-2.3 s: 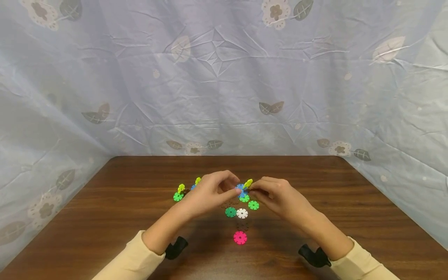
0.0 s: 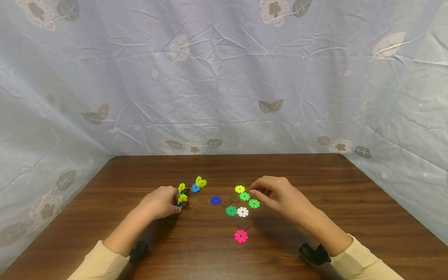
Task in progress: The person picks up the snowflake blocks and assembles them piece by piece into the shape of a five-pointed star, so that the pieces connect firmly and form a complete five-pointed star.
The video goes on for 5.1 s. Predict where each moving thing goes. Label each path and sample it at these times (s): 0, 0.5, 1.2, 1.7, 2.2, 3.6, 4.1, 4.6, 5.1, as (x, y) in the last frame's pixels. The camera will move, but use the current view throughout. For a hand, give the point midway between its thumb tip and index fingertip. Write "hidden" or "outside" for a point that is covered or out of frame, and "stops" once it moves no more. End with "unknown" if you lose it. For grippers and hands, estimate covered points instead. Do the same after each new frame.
pink snowflake block: (241, 236) (241, 236) (241, 236) (242, 237) (239, 233) (223, 203) (227, 191) (228, 186) (227, 184)
brown snowflake block: (243, 225) (243, 225) (243, 225) (243, 225) (243, 225) (243, 223) (240, 191) (238, 185) (236, 182)
left hand: (179, 208) (179, 206) (220, 216) (238, 234) (236, 234) (221, 203) (225, 194) (227, 190) (226, 188)
right hand: (249, 194) (250, 193) (252, 192) (253, 192) (249, 200) (243, 218) (243, 192) (242, 186) (240, 183)

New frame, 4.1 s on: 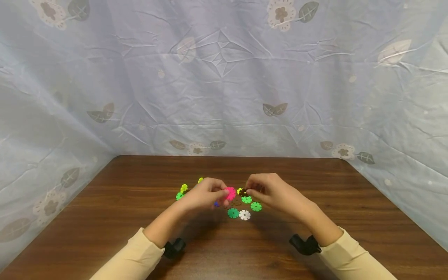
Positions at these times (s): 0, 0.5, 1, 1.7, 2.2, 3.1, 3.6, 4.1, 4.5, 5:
brown snowflake block: (244, 193) (242, 187) (240, 184) (239, 185) (240, 183) (237, 183) (241, 189) (243, 190) (241, 188) (236, 183)
white snowflake block: (244, 215) (244, 215) (244, 215) (244, 215) (244, 215) (244, 215) (245, 214) (244, 215) (244, 213) (245, 204)
left hand: (228, 195) (230, 192) (229, 190) (229, 191) (230, 189) (228, 189) (231, 193) (233, 195) (232, 190) (229, 185)
right hand: (246, 194) (245, 188) (244, 185) (242, 187) (242, 186) (245, 195) (242, 215) (244, 216) (242, 213) (244, 202)

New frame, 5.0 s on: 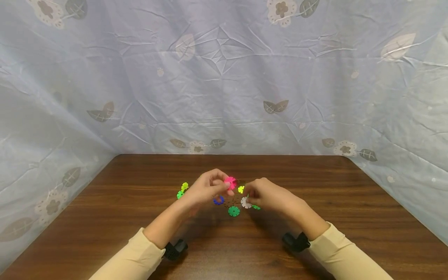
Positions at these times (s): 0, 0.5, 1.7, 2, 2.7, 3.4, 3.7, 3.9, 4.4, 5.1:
pink snowflake block: (230, 183) (224, 178) (228, 177) (228, 177) (228, 183) (222, 189) (212, 194) (209, 196) (205, 201) (205, 202)
brown snowflake block: (236, 181) (229, 176) hidden hidden (232, 174) (227, 180) (214, 185) (212, 187) hidden hidden
white snowflake block: (246, 202) (242, 182) (237, 178) (236, 177) (234, 180) (229, 186) (218, 191) (214, 193) (208, 196) (208, 198)
left hand: (229, 183) (224, 179) (227, 179) (228, 179) (225, 177) (222, 192) (210, 197) (206, 200) (202, 206) (201, 207)
right hand: (245, 200) (244, 183) (240, 181) (238, 182) (237, 182) (233, 185) (238, 180) (238, 179) (242, 179) (245, 179)

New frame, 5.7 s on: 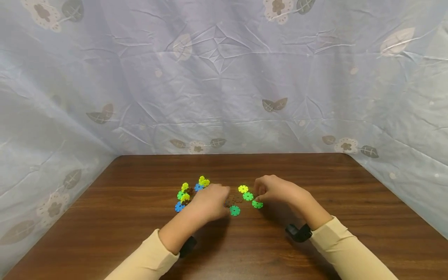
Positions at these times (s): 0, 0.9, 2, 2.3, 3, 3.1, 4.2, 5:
teal snowflake block: (234, 210) (237, 209) (236, 184) (236, 178) (237, 176) (236, 176) (238, 178) (233, 174)
green snowflake block: (258, 204) (256, 203) (248, 182) (245, 175) (241, 173) (241, 173) (241, 173) (238, 169)
left hand: (226, 207) (237, 211) (235, 182) (235, 176) (236, 173) (236, 173) (237, 174) (231, 172)
right hand: (254, 198) (255, 203) (249, 181) (247, 176) (245, 174) (245, 174) (243, 174) (254, 190)

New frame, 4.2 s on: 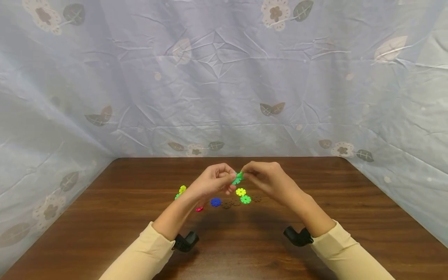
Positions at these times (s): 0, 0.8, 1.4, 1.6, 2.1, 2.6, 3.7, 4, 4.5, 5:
teal snowflake block: (237, 180) (231, 177) (234, 179) (233, 178) (231, 176) (231, 172) (232, 171) (234, 171) (231, 170) (227, 169)
green snowflake block: (239, 176) (237, 172) (240, 174) (239, 173) (237, 168) (236, 165) (237, 163) (238, 163) (236, 163) (234, 163)
brown snowflake block: (257, 199) (257, 199) (255, 198) (254, 197) (248, 185) (241, 170) (240, 167) (242, 168) (240, 170) (238, 169)
left hand: (235, 176) (229, 175) (231, 176) (231, 176) (229, 174) (228, 171) (230, 169) (232, 170) (236, 166) (235, 166)
right hand: (242, 177) (252, 193) (254, 199) (254, 198) (248, 184) (243, 171) stops

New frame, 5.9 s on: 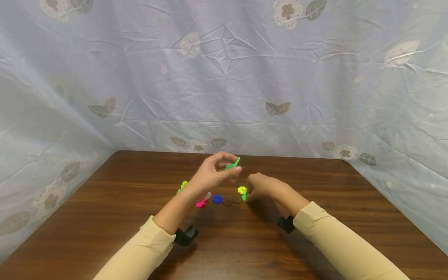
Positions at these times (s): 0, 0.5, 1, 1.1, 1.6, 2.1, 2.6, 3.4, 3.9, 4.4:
teal snowflake block: (230, 166) (231, 168) (231, 168) (232, 168) (231, 168) (231, 168) (231, 167) (230, 167) (232, 180) (230, 180)
green snowflake block: (244, 198) (246, 196) (247, 179) (248, 175) (252, 166) (251, 165) (250, 164) (248, 163) (245, 168) (242, 167)
right hand: (249, 197) (246, 194) (248, 177) (249, 173) (254, 164) (254, 163) (252, 163) (251, 162) (246, 166) (245, 164)

